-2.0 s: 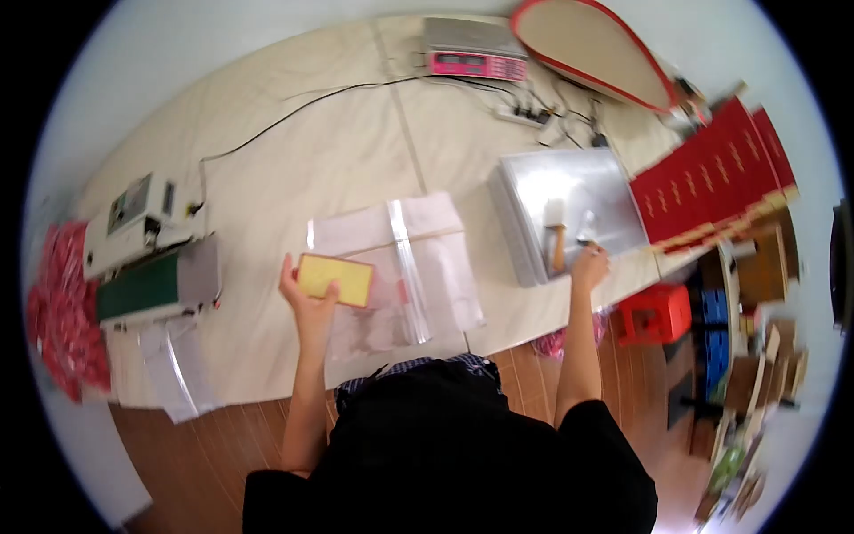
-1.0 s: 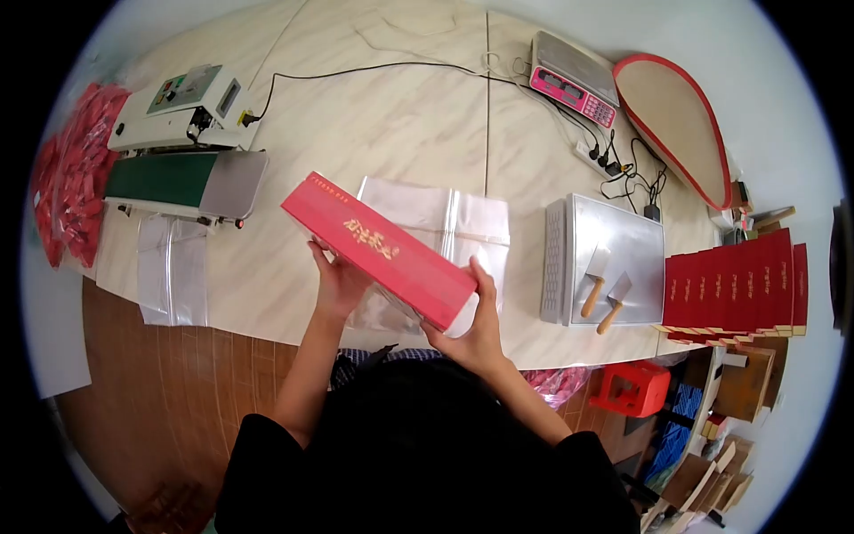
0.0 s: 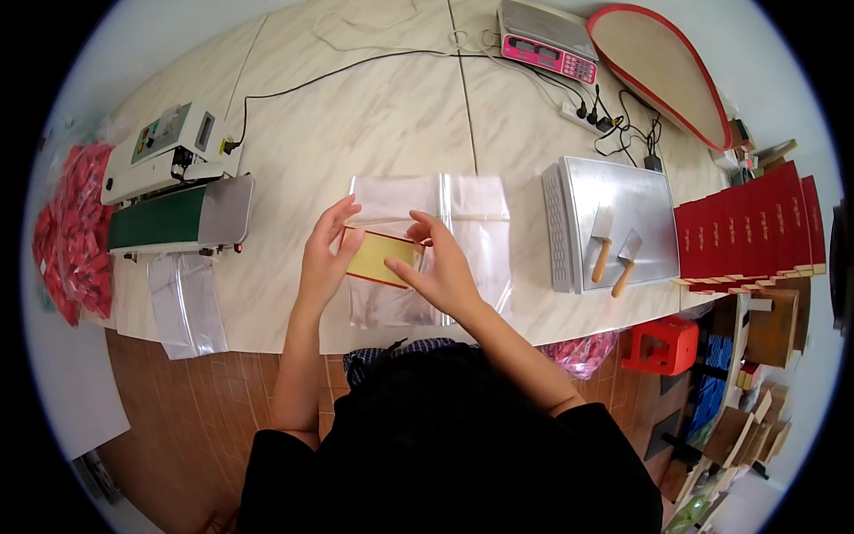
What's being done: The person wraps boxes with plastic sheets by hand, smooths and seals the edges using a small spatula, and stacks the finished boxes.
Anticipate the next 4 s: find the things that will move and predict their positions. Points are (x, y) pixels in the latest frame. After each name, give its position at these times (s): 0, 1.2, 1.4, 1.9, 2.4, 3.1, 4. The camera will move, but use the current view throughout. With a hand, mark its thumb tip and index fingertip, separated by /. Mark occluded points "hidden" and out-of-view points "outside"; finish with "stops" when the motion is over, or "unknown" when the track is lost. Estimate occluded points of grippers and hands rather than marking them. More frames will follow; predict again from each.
red box with yellow ends, wrapped in clear film: (386, 259) (421, 260) (411, 255) (404, 255) (398, 256) (381, 247) (390, 248)
metal spatula with wooden handle: (602, 239) (603, 235) (603, 233) (501, 256) (473, 279) (435, 271) (428, 271)
left hand: (355, 227)/(350, 199) (418, 240)/(421, 239) (423, 251)/(410, 252) (412, 249)/(403, 251) (401, 249)/(388, 250) (400, 296)/(398, 281) (386, 257)/(377, 256)
right hand: (395, 260)/(412, 221) (603, 251)/(610, 256) (599, 246)/(606, 252) (531, 278)/(537, 271) (501, 296)/(509, 290) (460, 287)/(475, 284) (456, 292)/(461, 283)

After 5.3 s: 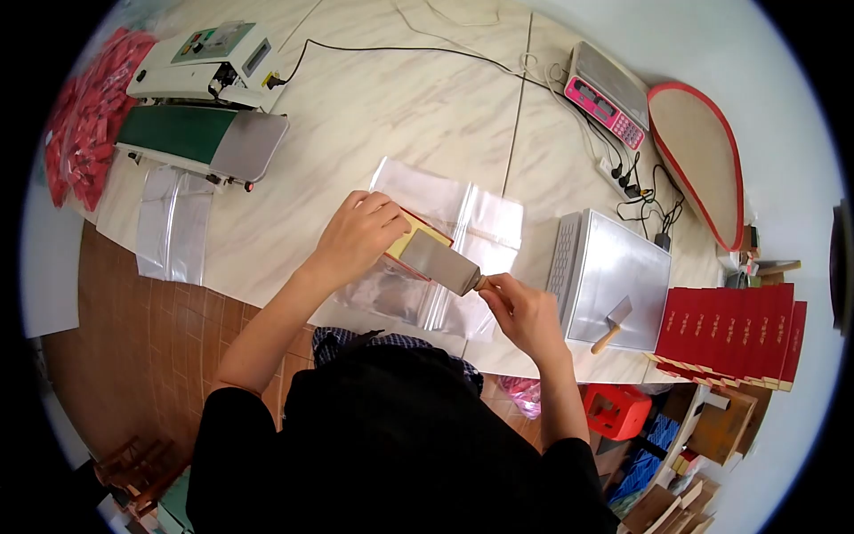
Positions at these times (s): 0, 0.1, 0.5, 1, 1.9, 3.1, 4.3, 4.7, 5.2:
red box with yellow ends, wrapped in clear film: (407, 240) (408, 239) (408, 248) (412, 258) (394, 242) (424, 248) (416, 241) stops
metal spatula with wooden handle: (454, 270) (454, 266) (454, 261) (454, 265) (606, 287) (599, 292) stops
metal spatula with wooden handle: (614, 324) (614, 324) (614, 324) (614, 324) (614, 324) (614, 324) (616, 295) (475, 305) (465, 293)
left hand: (397, 235)/(398, 231) (394, 234)/(400, 229) (403, 230)/(414, 214) (417, 242)/(414, 238) (376, 270)/(375, 203) (370, 225)/(384, 196) (444, 276)/(424, 274) (414, 255)/(406, 253) (401, 242)/(400, 233)
right hand: (483, 293)/(491, 284) (484, 288)/(494, 285) (483, 284)/(493, 281) (475, 286)/(485, 284) (608, 297)/(602, 302) (420, 296)/(465, 253) (601, 318)/(603, 317) (504, 336)/(508, 320) (491, 324)/(495, 309)

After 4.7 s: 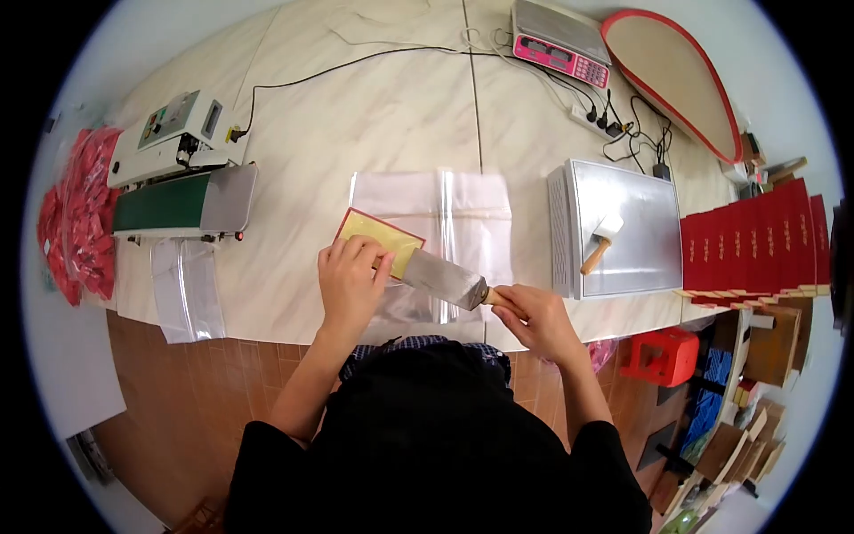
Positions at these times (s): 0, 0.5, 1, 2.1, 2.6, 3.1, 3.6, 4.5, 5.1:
red box with yellow ends, wrapped in clear film: (380, 243) (383, 245) (382, 243) (381, 242) (363, 246) (378, 247) (378, 249) (378, 259) (370, 254)
metal spatula with wooden handle: (458, 287) (442, 278) (429, 256) (453, 237) (396, 250) (384, 257) (379, 266) (425, 295) (384, 270)
left hand: (387, 255)/(379, 255) (372, 246)/(369, 239) (377, 251)/(377, 247) (371, 251)/(369, 248) (327, 261)/(332, 227) (372, 272)/(378, 252) (378, 259)/(372, 256) (378, 259)/(372, 255) (341, 214)/(358, 208)
right hand: (495, 311)/(495, 293) (479, 302)/(478, 287) (466, 277)/(466, 260) (492, 263)/(494, 247) (443, 271)/(442, 251) (431, 273)/(430, 256) (426, 281)/(423, 269) (481, 310)/(478, 295) (441, 288)/(440, 271)

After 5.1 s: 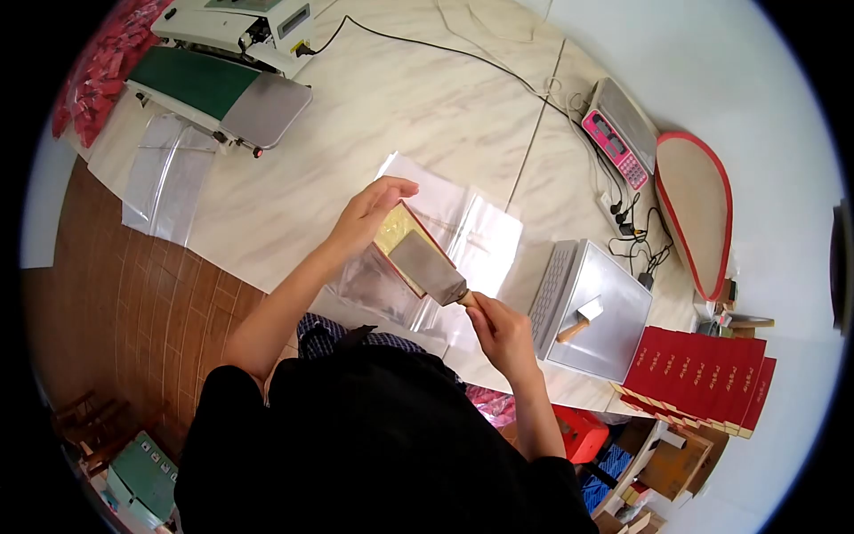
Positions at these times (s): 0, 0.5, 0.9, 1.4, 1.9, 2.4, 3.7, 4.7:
red box with yellow ends, wrapped in clear film: (408, 247) (409, 247) (411, 246) (410, 249) (408, 250) (411, 249) (409, 247) (388, 248)
metal spatula with wooden handle: (438, 276) (450, 293) (462, 307) (425, 264) (422, 262) (423, 259) (613, 320) (598, 354)
left hand: (403, 195)/(416, 196) (364, 194)/(387, 189) (364, 190)/(385, 194) (351, 187)/(390, 199) (351, 187)/(384, 195) (355, 186)/(389, 195) (408, 231)/(390, 196) (366, 198)/(377, 191)
right hand: (467, 310)/(471, 295) (478, 331)/(480, 312) (489, 344)/(491, 327) (451, 302)/(455, 283) (445, 301)/(451, 280) (446, 297)/(452, 274) (610, 334)/(599, 333) (399, 287)/(442, 256)

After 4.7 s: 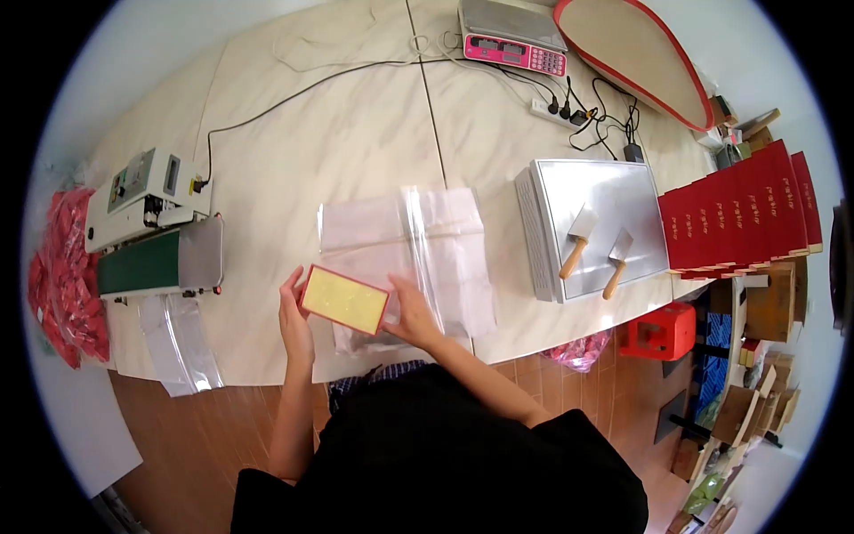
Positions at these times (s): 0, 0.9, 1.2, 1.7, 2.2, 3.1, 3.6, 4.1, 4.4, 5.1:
red box with yellow ends, wrapped in clear film: (346, 300) (494, 97) stops
red box with yellow ends and gold lettering: (787, 195) (787, 195) (787, 195) (787, 195) (787, 195) (791, 197) (697, 250) (609, 273) (492, 288) (424, 284)
left hand: (284, 285)/(298, 267) (338, 267)/(343, 263) (356, 270)/(361, 265) (354, 310)/(359, 301) (402, 344)/(410, 334) (627, 260)/(623, 255) (702, 236)/(695, 236) (605, 327)/(615, 314) (455, 326)/(475, 313) (378, 319)/(368, 281)
right hand: (379, 324)/(395, 276) (487, 97)/(507, 78) (483, 88)/(502, 72) (472, 266)/(471, 245) (660, 332)/(677, 335) (795, 235)/(811, 247) (698, 323)/(744, 308) (662, 257)/(620, 262) (524, 302)/(506, 273) (411, 310)/(432, 268)

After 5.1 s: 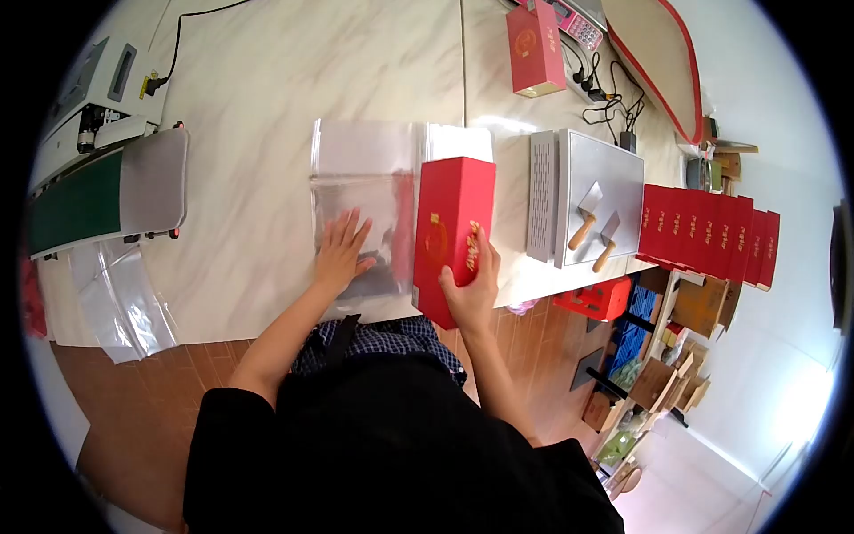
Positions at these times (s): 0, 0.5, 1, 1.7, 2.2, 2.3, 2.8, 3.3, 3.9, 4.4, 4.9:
red box with yellow ends and gold lettering: (454, 238) (418, 210) (426, 204) (427, 202) (432, 206) (432, 206) (432, 206) (432, 206) (432, 206) (432, 206) hidden
left hand: (372, 263)/(369, 219) (358, 234)/(330, 199) (356, 230)/(329, 197) (339, 241)/(309, 215) (332, 250)/(320, 234) (331, 248)/(321, 233) (332, 248)/(322, 232) (320, 247)/(312, 232) (435, 303)/(440, 296) (473, 349)/(479, 327) (490, 422)/(487, 419)
right hand: (448, 269)/(481, 229) (413, 242)/(438, 198) (417, 235)/(441, 194) (417, 233)/(441, 191) (371, 334)/(362, 335) (377, 337)/(366, 339) (392, 339)/(380, 338) (446, 371)/(441, 373) (480, 369)/(470, 368) (495, 421)/(485, 417) (478, 448)/(473, 441)

